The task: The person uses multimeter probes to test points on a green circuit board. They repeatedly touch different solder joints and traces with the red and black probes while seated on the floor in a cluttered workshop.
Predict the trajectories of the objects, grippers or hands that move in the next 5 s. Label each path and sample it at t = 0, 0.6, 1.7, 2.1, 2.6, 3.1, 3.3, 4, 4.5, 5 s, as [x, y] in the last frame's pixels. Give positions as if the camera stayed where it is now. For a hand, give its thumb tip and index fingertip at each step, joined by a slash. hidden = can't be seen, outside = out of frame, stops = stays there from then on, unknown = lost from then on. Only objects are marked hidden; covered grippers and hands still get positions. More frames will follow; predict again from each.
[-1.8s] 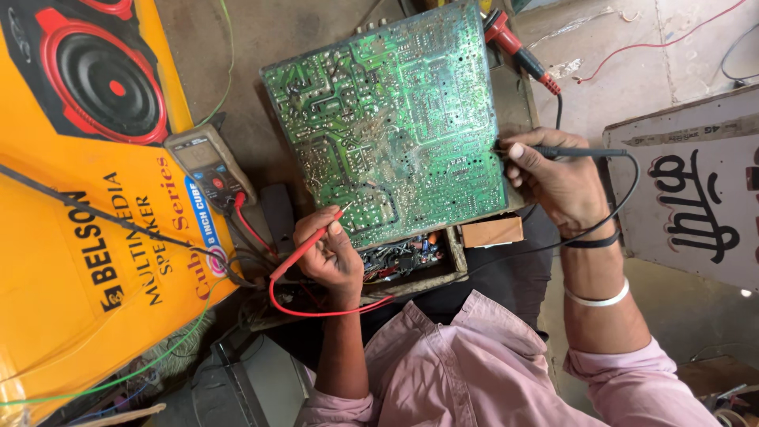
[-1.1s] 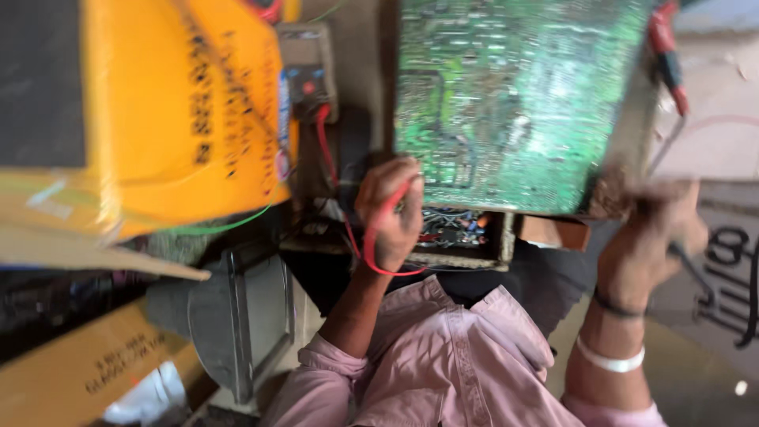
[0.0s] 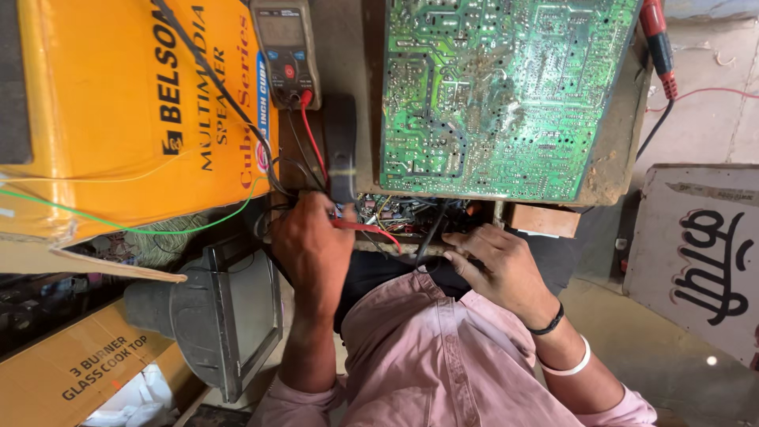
red multimeter probe: [346, 224] [344, 213] [402, 294] [321, 241] [308, 205] [337, 178] [336, 177] [323, 177] [333, 178] [335, 178]
black remote control: [340, 147] [339, 138] [469, 264] [468, 269] [454, 285] [445, 281] [447, 277] [479, 261] [456, 276] [461, 272]
left hand: [350, 205]/[324, 202] [352, 184]/[321, 170] [444, 313]/[449, 305] [328, 211]/[349, 216] [298, 183]/[323, 172] [329, 145]/[360, 140] [325, 148]/[356, 141] [312, 147]/[339, 141] [325, 143]/[355, 138] [329, 142]/[362, 139]
right hand: [451, 259]/[449, 240] [439, 268]/[436, 250] [501, 226]/[458, 209] [474, 221]/[443, 225] [454, 240]/[427, 235] [440, 233]/[413, 239] [450, 224]/[414, 236] [483, 218]/[457, 217] [452, 234]/[433, 231] [460, 230]/[442, 223]

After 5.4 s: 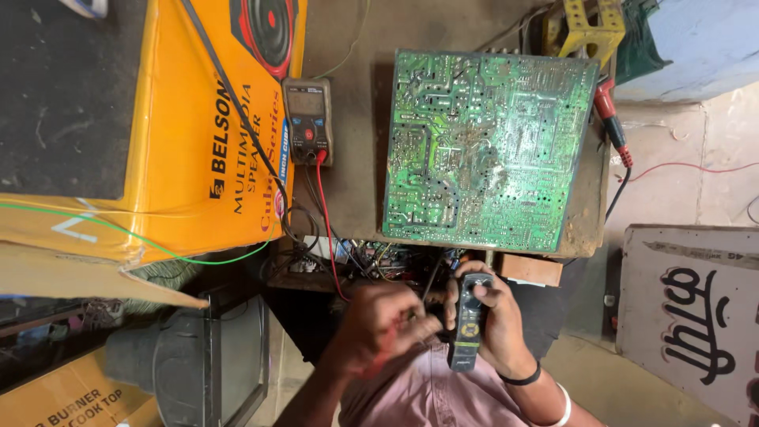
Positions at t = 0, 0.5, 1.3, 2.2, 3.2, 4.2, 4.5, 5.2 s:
red multimeter probe: [389, 338] [367, 317] [353, 243] [413, 319] [454, 220] [463, 223] stops
black multimeter probe: hidden hidden [476, 295] [569, 244] [554, 219] [551, 214] [542, 211] [539, 208]
black remote control: [468, 321] [411, 276] [361, 186] stops
left hand: [433, 326]/[410, 321] [404, 323]/[421, 306] [357, 211]/[340, 214] [434, 283]/[427, 274] [481, 194]/[478, 178] [489, 193]/[489, 188] stops
right hand: [478, 288]/[462, 272] [464, 291]/[434, 271] [457, 313]/[466, 291] [544, 228]/[558, 220] [532, 195]/[536, 189] [529, 194]/[538, 193] [525, 190]/[534, 190] [521, 186]/[530, 184]

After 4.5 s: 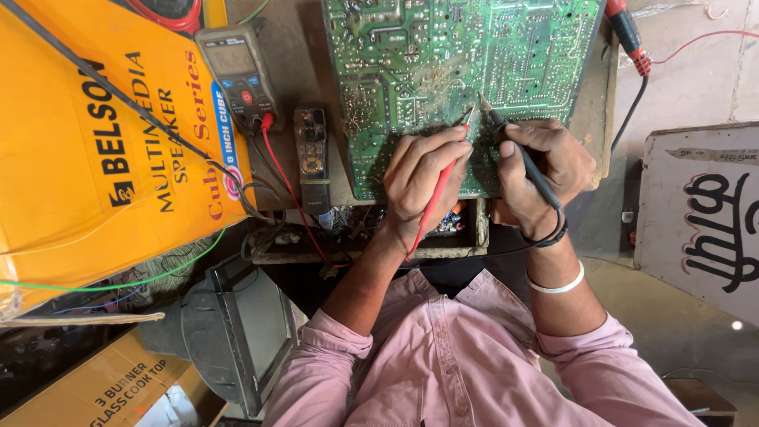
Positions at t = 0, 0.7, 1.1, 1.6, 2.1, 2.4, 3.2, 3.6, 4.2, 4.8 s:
black multimeter probe: [524, 161] [520, 158] [520, 151] [519, 149] [517, 148] [517, 149] [516, 152] [516, 150] [533, 120] [552, 141]
right hand: [508, 135]/[519, 133] [503, 131]/[512, 128] [502, 130]/[514, 118] [504, 133]/[513, 118] [503, 133]/[510, 120] [504, 134]/[511, 119] [504, 139]/[511, 125] [505, 139]/[511, 123] [525, 123]/[540, 87] [536, 137]/[555, 94]

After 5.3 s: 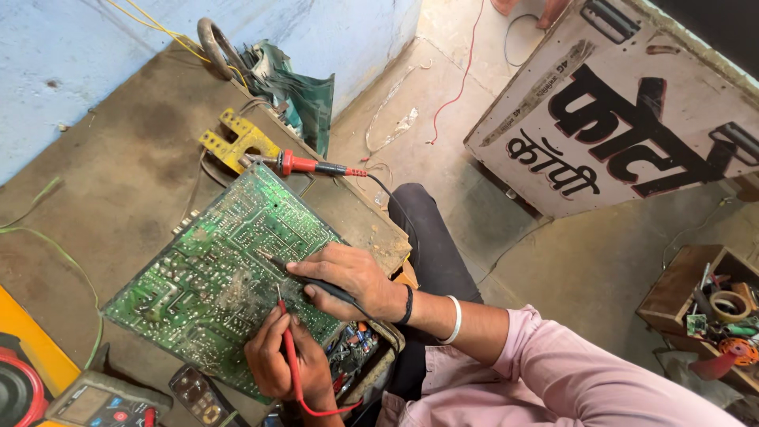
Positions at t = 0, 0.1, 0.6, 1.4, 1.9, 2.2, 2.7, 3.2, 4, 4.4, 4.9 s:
black multimeter probe: [323, 286] [323, 285] [323, 285] [320, 281] [324, 284] [325, 290] [322, 287] [318, 284] [312, 286] [329, 292] [295, 259]
right hand: [311, 290]/[292, 266] [311, 289]/[294, 267] [312, 290]/[295, 268] [312, 288]/[295, 266] [314, 290]/[300, 270] [311, 294]/[295, 276] [311, 292]/[295, 274] [312, 292]/[294, 274] [308, 299]/[302, 283] [312, 300]/[301, 290] [300, 270]/[301, 253]

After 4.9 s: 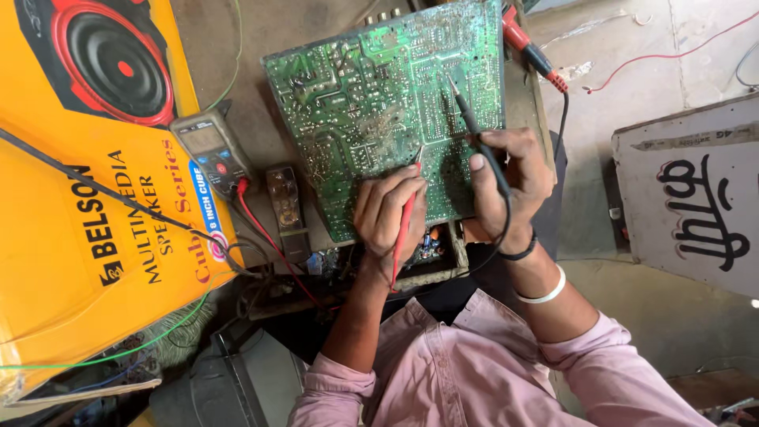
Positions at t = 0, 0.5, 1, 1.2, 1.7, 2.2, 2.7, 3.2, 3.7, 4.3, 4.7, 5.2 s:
red multimeter probe: [406, 216] [404, 218] [406, 220] [407, 219] [408, 218] [398, 218] [303, 278] [272, 297] [268, 290] [257, 297] [261, 294] [262, 291]
black multimeter probe: [479, 140] [509, 126] [471, 127] [468, 127] [478, 132] [509, 249] [416, 304] [378, 300] [391, 286] hidden hidden hidden
left hand: [424, 177]/[418, 174] [420, 180]/[414, 177] [423, 180]/[416, 179] [422, 180]/[417, 179] [425, 178]/[419, 178] [417, 179]/[407, 178] [307, 246]/[293, 247] [262, 290]/[247, 273] [240, 319]/[231, 275] [230, 320]/[219, 274] [239, 311]/[241, 268] [239, 304]/[247, 267]
right hand: [475, 154]/[490, 139] [513, 135]/[507, 104] [475, 144]/[467, 117] [475, 143]/[467, 116] [486, 142]/[478, 116] [500, 247]/[514, 239] [411, 315]/[408, 298] [376, 302]/[350, 286] [381, 290]/[372, 284] [448, 262]/[442, 260] [410, 287]/[406, 271] [403, 349]/[378, 323]

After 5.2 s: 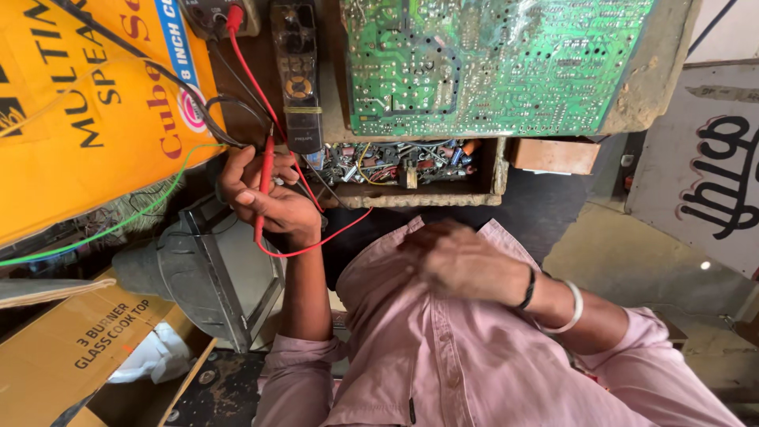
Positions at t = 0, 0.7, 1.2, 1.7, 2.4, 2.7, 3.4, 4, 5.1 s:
red multimeter probe: [264, 184] [282, 196] [297, 203] [379, 201] [372, 200] stops
small metal blade tool: hidden hidden hidden [469, 180] [480, 201] [501, 200] [524, 187] [635, 149] [622, 80]
left hand: [239, 195]/[249, 150] [244, 201]/[258, 156] [264, 208]/[258, 165] [349, 197]/[331, 179] [421, 205]/[412, 190] [484, 208]/[480, 189] [504, 214]/[490, 207] [424, 137]/[363, 89] [457, 146]/[339, 36]
right hand: [419, 279]/[396, 246] [425, 182]/[425, 161] [429, 186]/[442, 188] [486, 194]/[474, 170] [488, 222]/[484, 198] [514, 209]/[511, 186] [580, 195]/[539, 176] [659, 116]/[669, 109] [625, 84]/[637, 68]

